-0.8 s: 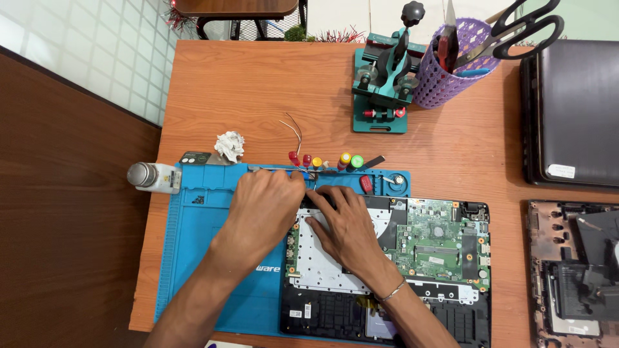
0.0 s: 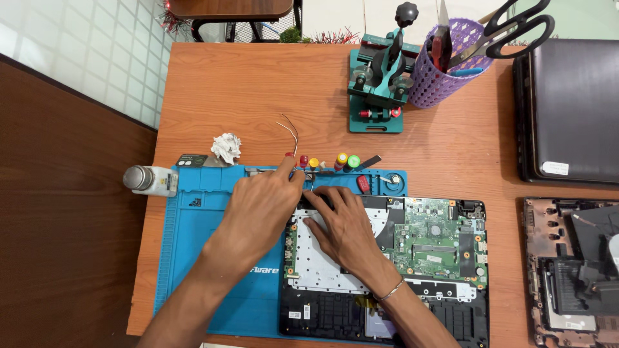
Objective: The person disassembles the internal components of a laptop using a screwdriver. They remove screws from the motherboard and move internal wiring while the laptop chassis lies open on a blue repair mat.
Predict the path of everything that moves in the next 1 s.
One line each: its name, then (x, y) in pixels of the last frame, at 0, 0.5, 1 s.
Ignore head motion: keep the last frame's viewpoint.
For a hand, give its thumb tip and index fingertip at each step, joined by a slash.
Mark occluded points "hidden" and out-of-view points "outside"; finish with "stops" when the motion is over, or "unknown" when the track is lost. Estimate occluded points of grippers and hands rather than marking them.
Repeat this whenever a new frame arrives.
left hand: (280, 197)/(287, 185) (288, 196)/(292, 188) (284, 198)/(285, 198)

